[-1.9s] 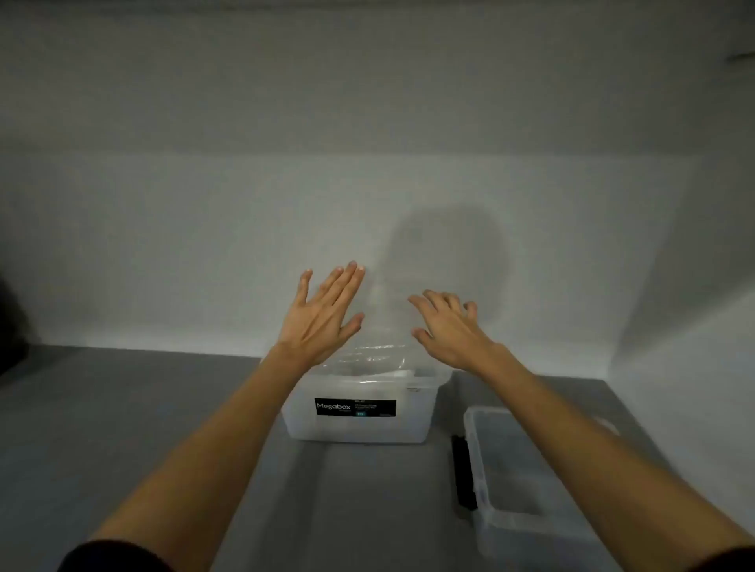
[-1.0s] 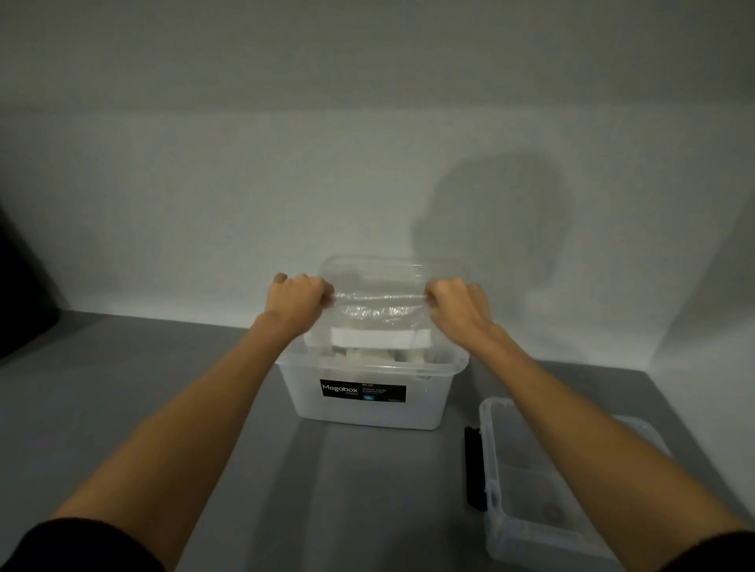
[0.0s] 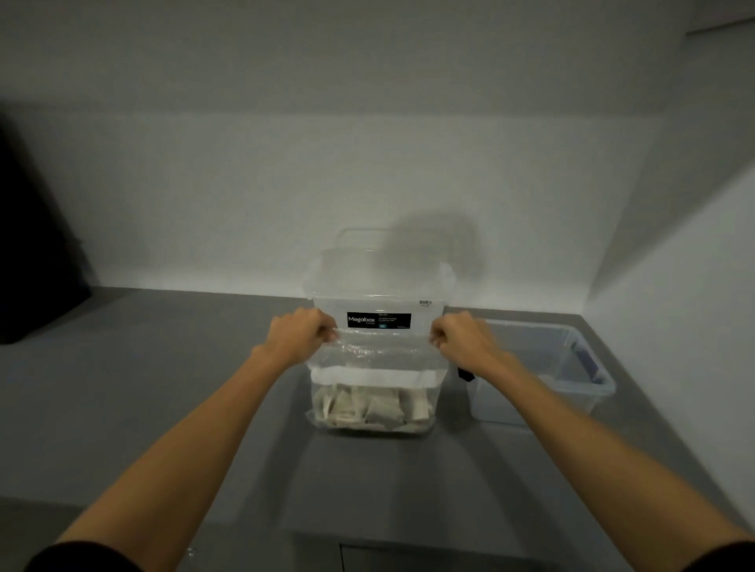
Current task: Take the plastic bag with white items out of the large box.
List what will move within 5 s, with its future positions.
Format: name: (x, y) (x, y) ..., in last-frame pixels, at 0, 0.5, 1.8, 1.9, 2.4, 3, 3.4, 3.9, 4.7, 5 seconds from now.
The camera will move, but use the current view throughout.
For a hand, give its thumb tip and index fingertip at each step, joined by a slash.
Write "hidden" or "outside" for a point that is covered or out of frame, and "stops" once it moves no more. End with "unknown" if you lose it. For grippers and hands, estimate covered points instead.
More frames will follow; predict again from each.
clear zip bag of tea bags: (375, 384) (376, 403) (373, 394) (373, 395) (370, 404) (371, 405) (379, 407) (381, 394) (383, 428) (381, 411)
left hand: (336, 331)/(337, 331) (341, 340)/(324, 350) (376, 338)/(377, 334) (377, 333)/(375, 333) (370, 335)/(379, 337) (357, 360)/(383, 341) (332, 407)/(350, 350) (344, 367)/(359, 367) (358, 432)/(375, 387) (353, 418)/(353, 354)
right hand: (442, 335)/(433, 342) (423, 356)/(431, 359) (383, 335)/(379, 324) (381, 361)/(378, 341) (377, 352)/(376, 338) (380, 337)/(383, 330) (437, 397)/(413, 361) (429, 399)/(416, 376) (407, 425)/(402, 381) (421, 415)/(418, 346)

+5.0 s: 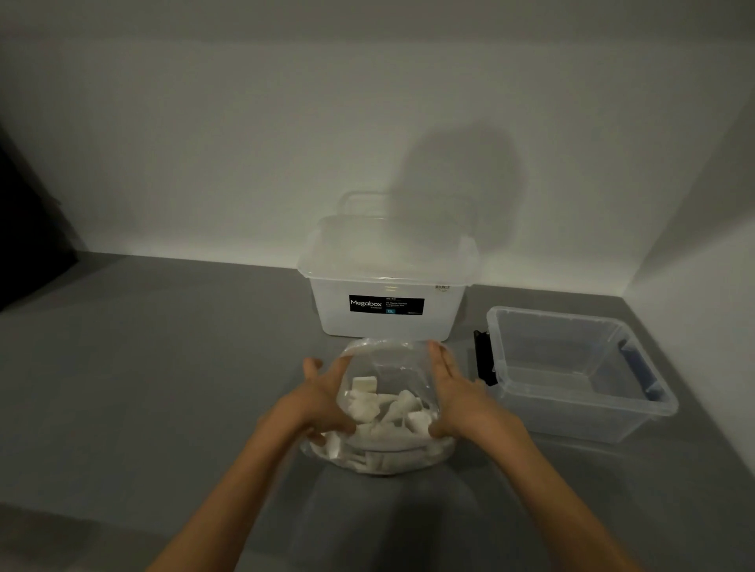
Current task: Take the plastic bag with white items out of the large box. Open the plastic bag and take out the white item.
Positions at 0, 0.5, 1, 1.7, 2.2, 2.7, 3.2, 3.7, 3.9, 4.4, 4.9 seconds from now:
clear zip bag of tea bags: (385, 413) (384, 429) (391, 395) stops
white tea bag: hidden hidden (381, 370) (376, 367) (371, 349) (356, 347) (377, 332) hidden hidden hidden (542, 335)
white tea bag: hidden hidden hidden hidden hidden (378, 368) (423, 325) (482, 305) (499, 291) (566, 311) (561, 351)
left hand: (350, 428)/(353, 350) (354, 446)/(348, 385) (369, 422)/(357, 359) (362, 356)/(371, 343) (371, 337)/(375, 329) (355, 335)/(358, 340) (363, 322)/(380, 324) (479, 303)/(480, 303) (498, 298)/(491, 302) (569, 307)/(567, 305) (542, 324)/(543, 326)
right hand: (431, 427)/(431, 343) (433, 424)/(406, 373) (430, 393)/(420, 351) (398, 375)/(392, 380) (387, 332)/(380, 332) (387, 363)/(387, 365) (440, 324)/(434, 320) (488, 318)/(484, 318) (528, 274)/(523, 273) (583, 287)/(578, 288) (575, 331)/(562, 334)

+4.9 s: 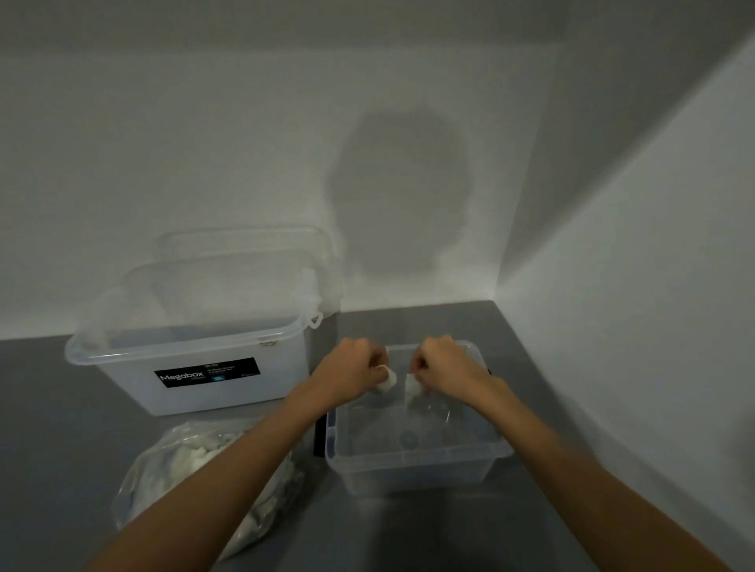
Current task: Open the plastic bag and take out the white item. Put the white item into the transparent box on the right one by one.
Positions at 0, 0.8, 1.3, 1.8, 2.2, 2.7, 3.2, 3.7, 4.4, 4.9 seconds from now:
white tea bag: (386, 379) (372, 402) (369, 401) (355, 405) stops
white tea bag: (414, 389) (394, 405) (390, 403) (379, 400) stops
white tea bag: hidden hidden hidden hidden hidden hidden hidden hidden (208, 479) (244, 406)
white tea bag: hidden hidden hidden hidden hidden hidden hidden (197, 473) (163, 466) (202, 416)
left hand: (383, 368)/(385, 369) (357, 374)/(359, 376) (350, 368)/(360, 378) (348, 360)/(346, 362) (344, 353)/(340, 357) (286, 343)/(288, 341) (198, 468)/(199, 474) (200, 464)/(197, 457) (153, 457)/(157, 440) (195, 407)/(210, 375)
right hand: (422, 366)/(412, 371) (401, 382)/(400, 389) (396, 379)/(394, 385) (390, 380)/(385, 386) (386, 376)/(379, 375) (339, 336)/(343, 345) (229, 439)/(221, 443) (252, 441)/(237, 449) (228, 449)/(233, 446) (291, 378)/(272, 372)

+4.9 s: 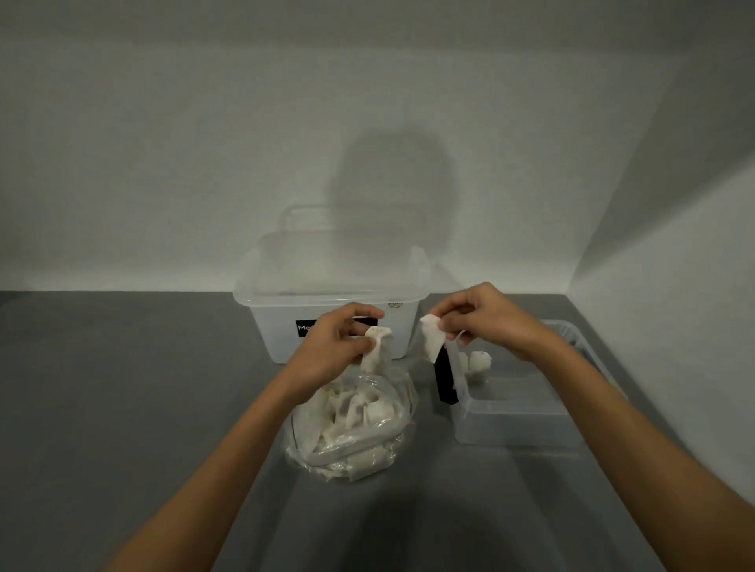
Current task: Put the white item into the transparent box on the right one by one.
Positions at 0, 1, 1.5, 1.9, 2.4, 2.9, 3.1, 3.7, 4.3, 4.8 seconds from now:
white tea bag: (432, 337) (506, 368) (506, 372) (502, 367) stops
white tea bag: (376, 349) (468, 328) (469, 333) (466, 338) (464, 342) (473, 338) (486, 335) (537, 346) (518, 368) (518, 367)
left hand: (370, 341)/(383, 317) (465, 315)/(473, 313) (465, 322)/(476, 319) (463, 325)/(471, 323) (462, 329)/(466, 327) (472, 327)/(475, 319) (482, 324)/(485, 314) (515, 322)/(515, 310) (492, 324)/(494, 317) (475, 322)/(479, 317)
right hand: (445, 326)/(430, 320) (518, 360)/(508, 360) (508, 358)/(508, 360) (512, 354)/(505, 357) (509, 353)/(504, 358) (517, 320)/(513, 327) (516, 308)/(496, 304) (538, 330)/(536, 334) (527, 352)/(522, 353) (538, 329)/(533, 335)

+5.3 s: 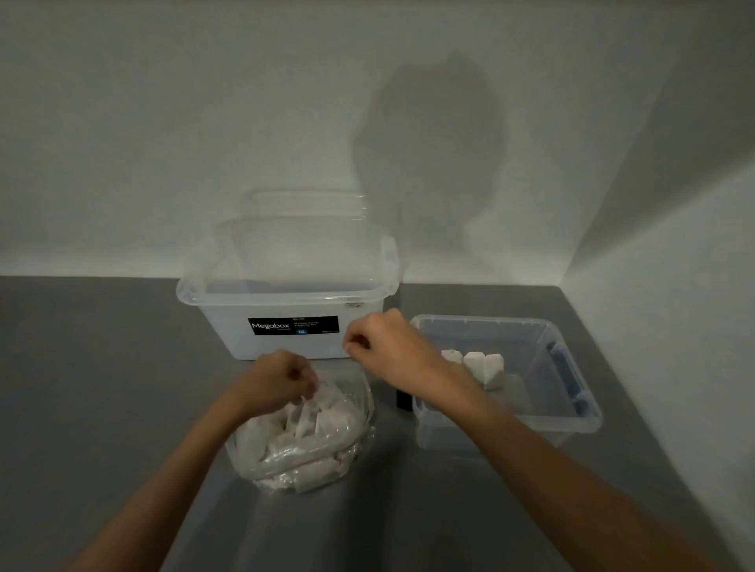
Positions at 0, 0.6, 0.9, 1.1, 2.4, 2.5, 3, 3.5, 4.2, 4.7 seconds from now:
white tea bag: hidden hidden (323, 396) (326, 379) (521, 370) (520, 373) (516, 367) (513, 369) (528, 389) (532, 397)
white tea bag: hidden hidden (294, 401) (287, 382) (446, 337) (444, 337) (440, 340) (433, 346) (494, 357) (556, 339)
left hand: (311, 382)/(314, 387) (313, 398)/(306, 404) (296, 389)/(289, 392) (288, 372)/(285, 371) (438, 326)/(440, 315) (434, 326)/(438, 317) (431, 329)/(435, 322) (426, 335)/(429, 331) (490, 348)/(490, 344) (529, 389)/(530, 381)
right hand: (351, 340)/(347, 348) (331, 405)/(329, 398) (326, 382)/(328, 381) (340, 363)/(329, 359) (522, 355)/(514, 355) (521, 352)/(514, 354) (524, 345)/(515, 343) (519, 349)/(512, 345) (513, 329)/(512, 343) (557, 334)/(553, 330)

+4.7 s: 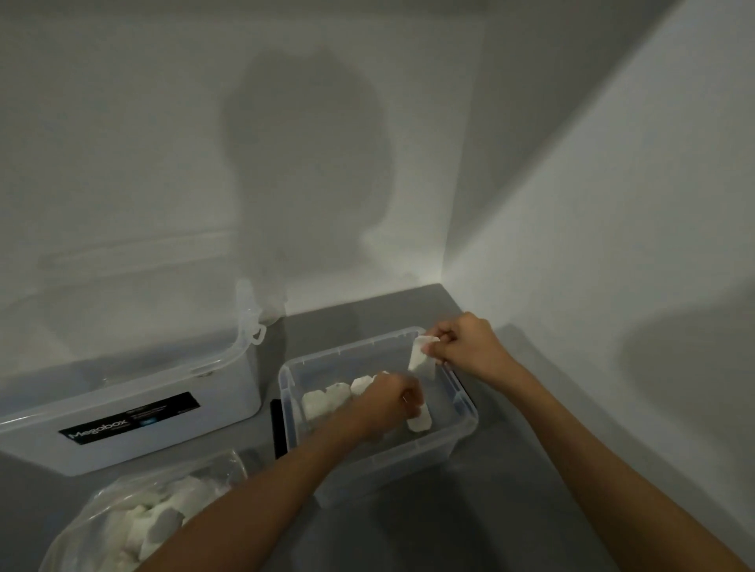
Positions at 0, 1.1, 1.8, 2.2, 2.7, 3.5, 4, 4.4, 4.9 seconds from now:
white tea bag: (419, 418) (411, 391) (405, 377) stops
white tea bag: (423, 356) (433, 341) (419, 353) (403, 386) (411, 397) (398, 408) stops
white tea bag: hidden hidden hidden hidden hidden hidden hidden (131, 533) (64, 501)
left hand: (418, 406)/(419, 396) (402, 384)/(402, 367) (407, 342)/(406, 330) (399, 369)/(399, 373) (400, 374)/(399, 376) (241, 368)/(243, 368) (106, 532)/(119, 532) (107, 527)/(124, 512) (92, 498)/(94, 483)
right hand: (427, 347)/(424, 343) (438, 331)/(435, 332) (428, 339)/(420, 338) (423, 348)/(410, 336) (426, 346)/(416, 343) (294, 364)/(280, 354) (151, 523)/(139, 513) (156, 512)/(150, 514) (126, 536)/(123, 539)

